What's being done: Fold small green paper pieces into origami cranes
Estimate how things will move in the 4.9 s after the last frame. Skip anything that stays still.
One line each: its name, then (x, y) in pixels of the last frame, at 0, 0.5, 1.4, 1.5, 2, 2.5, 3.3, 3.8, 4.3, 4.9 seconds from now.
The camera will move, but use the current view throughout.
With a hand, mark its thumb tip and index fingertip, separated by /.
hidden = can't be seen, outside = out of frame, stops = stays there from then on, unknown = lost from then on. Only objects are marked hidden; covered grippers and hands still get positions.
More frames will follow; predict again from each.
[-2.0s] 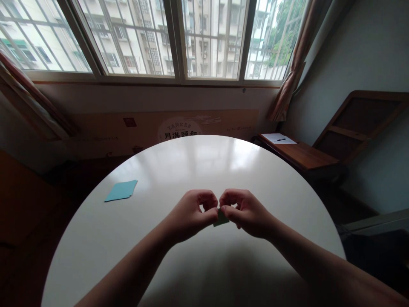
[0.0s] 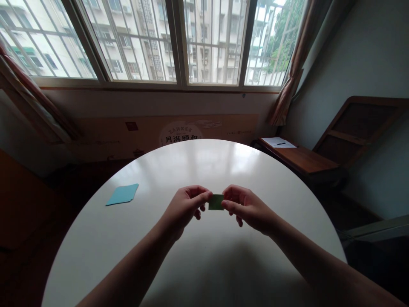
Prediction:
small folded green paper: (216, 202) (222, 207) (221, 222) (218, 218) (213, 199) (216, 198) (217, 200) stops
left hand: (215, 193)/(213, 200) (221, 202)/(220, 206) (223, 211)/(221, 215) (220, 208)/(218, 213) (212, 193)/(209, 197) (218, 201)/(213, 211) (215, 199)/(218, 194) (220, 198)/(221, 200) (220, 200)/(220, 202) (219, 197)/(217, 201)
right hand: (221, 205)/(223, 204) (223, 203)/(225, 206) (223, 214)/(224, 217) (225, 215)/(225, 218) (218, 203)/(218, 206) (216, 204)/(217, 211) (219, 204)/(218, 204) (223, 202)/(220, 201) (222, 204)/(220, 202) (220, 206)/(218, 203)

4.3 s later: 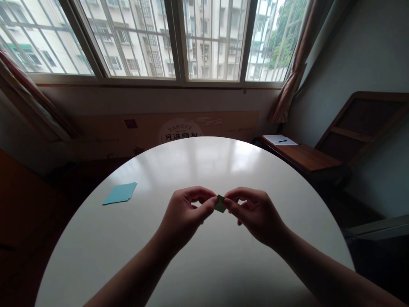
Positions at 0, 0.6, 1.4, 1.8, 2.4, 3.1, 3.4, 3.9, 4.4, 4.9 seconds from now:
small folded green paper: (220, 204) (220, 201) (221, 207) (223, 209) (221, 206) (219, 203) (217, 203) (217, 201) (217, 200) (221, 192)

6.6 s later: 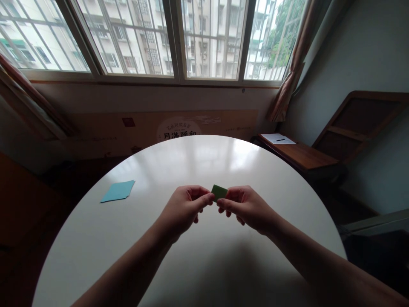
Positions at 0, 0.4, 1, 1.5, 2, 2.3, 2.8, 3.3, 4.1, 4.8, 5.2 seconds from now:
small folded green paper: (219, 194) (217, 197) (215, 201) (214, 202) (212, 200) (211, 204) (210, 200) (209, 195) (212, 197) stops
left hand: (216, 196)/(215, 204) (219, 195)/(216, 204) (215, 194)/(214, 200) (213, 198)/(209, 205) (205, 185)/(201, 194) (206, 193)/(204, 197) (208, 196)/(209, 195) (205, 196)/(208, 191) (207, 198)/(208, 195) (212, 194)/(213, 198) (213, 192)/(214, 201)
right hand: (217, 203)/(216, 207) (213, 210)/(216, 213) (216, 202)/(219, 208) (216, 198)/(217, 199) (213, 198)/(215, 198) (213, 199)/(214, 200) (211, 195)/(210, 191) (212, 198)/(211, 190) (217, 200)/(214, 186) (216, 202)/(210, 196) (216, 201)/(211, 200)

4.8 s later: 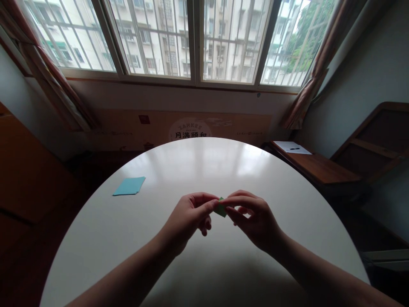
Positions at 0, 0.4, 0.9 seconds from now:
right hand: (226, 211)/(219, 205) (226, 211)/(220, 208) (226, 209)/(224, 196)

